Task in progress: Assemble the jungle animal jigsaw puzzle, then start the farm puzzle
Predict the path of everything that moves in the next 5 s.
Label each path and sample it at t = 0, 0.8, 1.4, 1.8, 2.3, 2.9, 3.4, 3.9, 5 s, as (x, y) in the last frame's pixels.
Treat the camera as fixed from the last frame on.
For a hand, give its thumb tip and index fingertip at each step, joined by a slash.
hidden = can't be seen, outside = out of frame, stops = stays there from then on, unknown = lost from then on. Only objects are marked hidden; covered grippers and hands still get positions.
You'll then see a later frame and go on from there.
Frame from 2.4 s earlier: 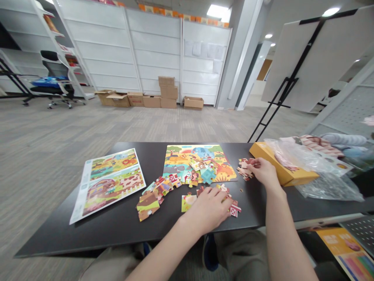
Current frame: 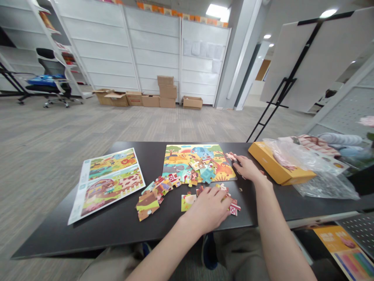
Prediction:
teal puzzle piece: (207, 175) (207, 175) (207, 175) (207, 175) (207, 175) (214, 182) (220, 188) (221, 197) (221, 197)
red barn door puzzle piece: (234, 208) (228, 212) (234, 195) (254, 191) (266, 191) hidden hidden (265, 191) (265, 191)
pink and yellow puzzle piece: hidden hidden (227, 190) (246, 191) (251, 190) stops
pink and green puzzle piece: hidden hidden hidden hidden hidden (225, 196) (236, 191) hidden (232, 190)
left hand: (231, 213)/(232, 201) (225, 214)/(224, 205) (226, 200)/(228, 184) (228, 209)/(225, 197) (229, 210)/(228, 202) (211, 185)/(206, 178) (220, 197)/(214, 186) (209, 204)/(207, 196) (147, 188)/(145, 178)
right hand: (234, 164)/(232, 157) (223, 190)/(224, 185) (233, 192)/(233, 187) (251, 186)/(253, 186) (261, 186)/(262, 183) (222, 187)/(224, 187) (237, 188)/(231, 186) (205, 171)/(207, 163) (210, 163)/(210, 164)

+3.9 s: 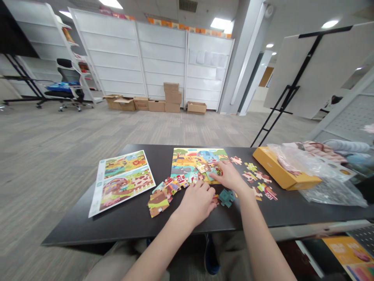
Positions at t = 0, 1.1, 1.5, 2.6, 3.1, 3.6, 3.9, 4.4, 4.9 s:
red and white barn puzzle piece: hidden hidden hidden hidden (178, 162) (161, 159) (163, 161) (164, 157) (164, 156)
left hand: (216, 204)/(213, 196) (158, 187)/(155, 178) (171, 195)/(170, 179) (183, 184)/(186, 174) (178, 170)/(179, 162) (165, 163)/(162, 156) (162, 167)/(161, 159) (164, 166)/(161, 159) (163, 171)/(161, 162)
right hand: (211, 173)/(212, 166) (216, 166)/(216, 166) (214, 167)/(214, 167) stops

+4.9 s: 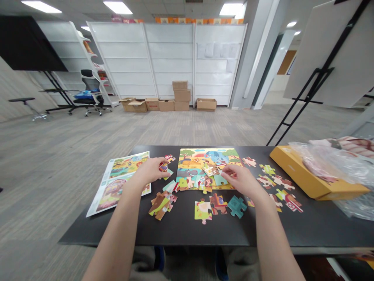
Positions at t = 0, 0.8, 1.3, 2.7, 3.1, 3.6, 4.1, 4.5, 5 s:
brown and green puzzle piece: (159, 205) (159, 205) (159, 205) (159, 205) (161, 207) (164, 209) (186, 212) (182, 209) (182, 209)
left hand: (168, 174)/(167, 164) (171, 167)/(168, 162) (171, 177)/(168, 167) (157, 164)/(154, 161) (168, 210)/(165, 193) (163, 221)/(168, 203) (184, 223)/(186, 208) (178, 198)/(174, 191) (168, 192)/(165, 190)

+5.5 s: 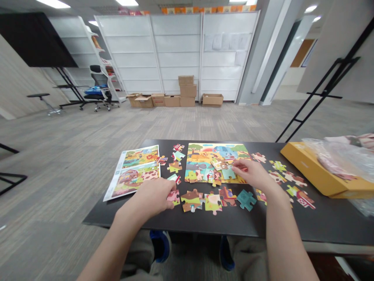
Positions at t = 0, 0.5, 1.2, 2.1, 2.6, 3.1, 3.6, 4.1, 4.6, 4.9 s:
light blue edge puzzle piece: hidden hidden hidden (232, 168) (236, 169) (237, 169) stops
light blue patterned puzzle piece: hidden hidden hidden hidden hidden (218, 175) (227, 164) (268, 142) (269, 149) (269, 149)
left hand: (170, 202)/(170, 195) (191, 182)/(192, 178) (170, 182)/(168, 169) (172, 188)/(172, 180) (215, 185)/(213, 171) (213, 183)/(219, 171) (224, 168)/(228, 163) (217, 169)/(222, 163) (214, 165)/(217, 161) (212, 165)/(213, 163)
right hand: (233, 167)/(233, 169) (233, 166)/(232, 168) (225, 175)/(228, 168) (232, 174)/(230, 166) (238, 176)/(237, 168) (227, 176)/(228, 174) (229, 167)/(229, 168) (270, 141)/(273, 140) (277, 148)/(276, 146) (265, 152)/(266, 152)

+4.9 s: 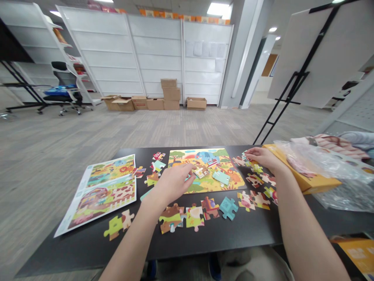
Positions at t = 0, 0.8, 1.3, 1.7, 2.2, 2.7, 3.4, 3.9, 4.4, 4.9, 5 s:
light blue edge puzzle piece: (221, 178) (221, 178) (221, 178) (221, 178) (221, 176) (223, 178) (250, 155) (249, 162) (252, 163) (254, 165) (256, 167)
left hand: (193, 175)/(195, 172) (193, 176)/(195, 174) (193, 175)/(192, 175) (203, 177)/(201, 168) (205, 178)/(204, 171) (203, 179)/(202, 172) stops
right hand: (244, 156)/(246, 155) (238, 161)/(242, 162) (235, 160)/(237, 161) (217, 171)/(221, 171) (221, 183)/(218, 174) (222, 182)/(220, 173) (252, 150)/(254, 150) (249, 158)/(252, 157) (253, 159)/(256, 159) (256, 161)/(259, 162) (257, 165)/(260, 165)

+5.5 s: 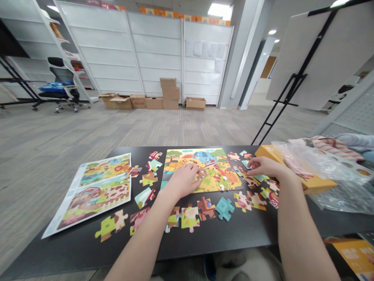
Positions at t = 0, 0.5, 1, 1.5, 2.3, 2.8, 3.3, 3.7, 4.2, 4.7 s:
tan patterned puzzle piece: hidden hidden hidden (194, 177) (186, 192) (187, 193) (185, 194) (159, 175) (136, 176) (139, 173)
red striped puzzle piece: (210, 162) (210, 162) (210, 162) (210, 162) (224, 158) (239, 164) hidden hidden hidden hidden
left hand: (199, 180)/(198, 175) (199, 180)/(198, 175) (199, 179)/(198, 174) (195, 183)/(196, 173) (182, 199)/(190, 189) (182, 199)/(190, 190) (179, 199)/(188, 191) (160, 185)/(165, 173) (139, 179)/(141, 171) (144, 177)/(146, 168)
right hand: (248, 173)/(249, 169) (241, 175)/(242, 170) (239, 169)/(239, 166) (234, 162)/(237, 163) (225, 157)/(227, 158) (241, 166)/(244, 165) (209, 168)/(211, 164) (209, 172)/(212, 168) stops

